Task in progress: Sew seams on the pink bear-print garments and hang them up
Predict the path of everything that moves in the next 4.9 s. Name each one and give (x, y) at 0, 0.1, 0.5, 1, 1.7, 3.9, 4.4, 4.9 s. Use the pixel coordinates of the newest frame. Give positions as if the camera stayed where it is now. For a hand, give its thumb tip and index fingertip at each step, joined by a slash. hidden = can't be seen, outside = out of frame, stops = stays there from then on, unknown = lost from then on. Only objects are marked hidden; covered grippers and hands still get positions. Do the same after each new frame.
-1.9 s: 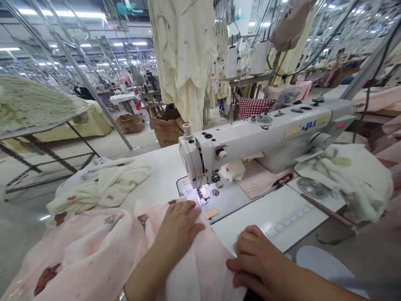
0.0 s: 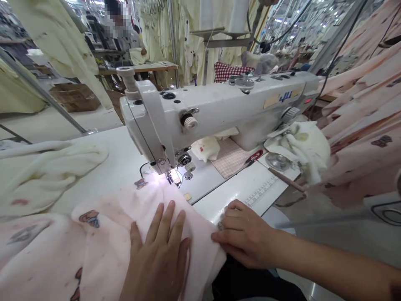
pink bear-print garment: (110, 247) (110, 246) (77, 247) (68, 234) (79, 232) hidden hidden hidden
left hand: (179, 238)/(183, 214) (179, 239)/(184, 214) (167, 222)/(177, 201) (155, 199)/(162, 184) (142, 173)/(148, 165) outside unknown
right hand: (223, 239)/(214, 239) (223, 239)/(214, 239) (210, 231)/(198, 231) (190, 208)/(184, 211) (177, 188)/(172, 190) (238, 283)/(233, 289) outside/(238, 270) (277, 292)/(251, 254)

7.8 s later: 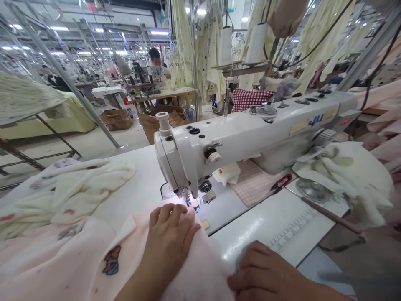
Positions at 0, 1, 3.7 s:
pink bear-print garment: (116, 259) (116, 247) outside
left hand: (193, 221)/(194, 212) (203, 253)/(201, 233) (110, 172)/(113, 159)

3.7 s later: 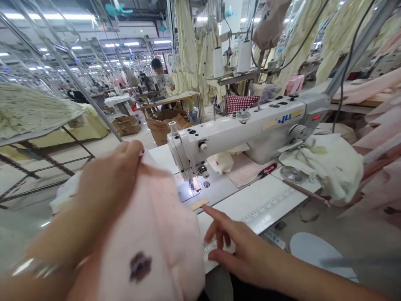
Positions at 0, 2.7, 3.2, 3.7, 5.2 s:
pink bear-print garment: (141, 238) (142, 247) (132, 228) (125, 234) (135, 228)
right hand: (217, 262)/(205, 218) (206, 262)/(196, 213) unknown

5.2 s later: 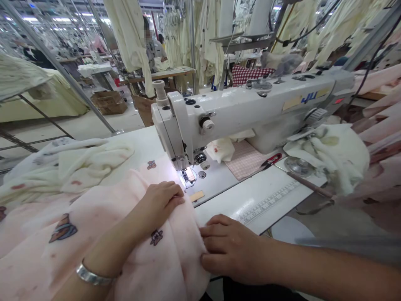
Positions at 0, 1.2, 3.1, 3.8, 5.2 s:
pink bear-print garment: (103, 234) (103, 220) (105, 219) (98, 226) (112, 210)
left hand: (182, 196)/(181, 203) (185, 193)/(187, 182) (188, 209)/(192, 192) (163, 208)/(170, 204) (182, 196)/(189, 187)
right hand: (207, 256)/(208, 262) (209, 212)/(203, 218) (119, 267)/(98, 267) (198, 205)/(192, 204) (195, 170)/(191, 166)

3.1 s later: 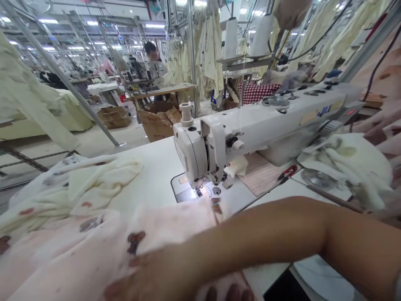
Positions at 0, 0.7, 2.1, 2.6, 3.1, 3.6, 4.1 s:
pink bear-print garment: (119, 247) (114, 259) (127, 236) (140, 222) (147, 248) (138, 253) (145, 252)
left hand: (205, 231)/(208, 211) (183, 232)/(188, 227) (199, 216)/(205, 206) (198, 209)/(205, 201) (214, 259)/(219, 232) (208, 220)/(208, 204) (207, 213)/(204, 202)
right hand: outside (220, 228)/(212, 226) (208, 185)/(204, 181) unknown

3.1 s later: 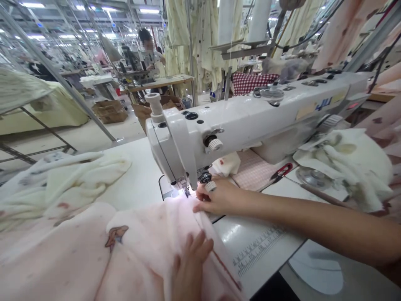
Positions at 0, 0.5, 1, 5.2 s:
pink bear-print garment: (122, 255) (118, 256) (121, 256) outside
left hand: (197, 264)/(204, 235) (193, 223)/(194, 206) (192, 216)/(190, 203) unknown
right hand: (193, 210)/(204, 203) (202, 228)/(189, 205) (204, 232)/(195, 197) outside

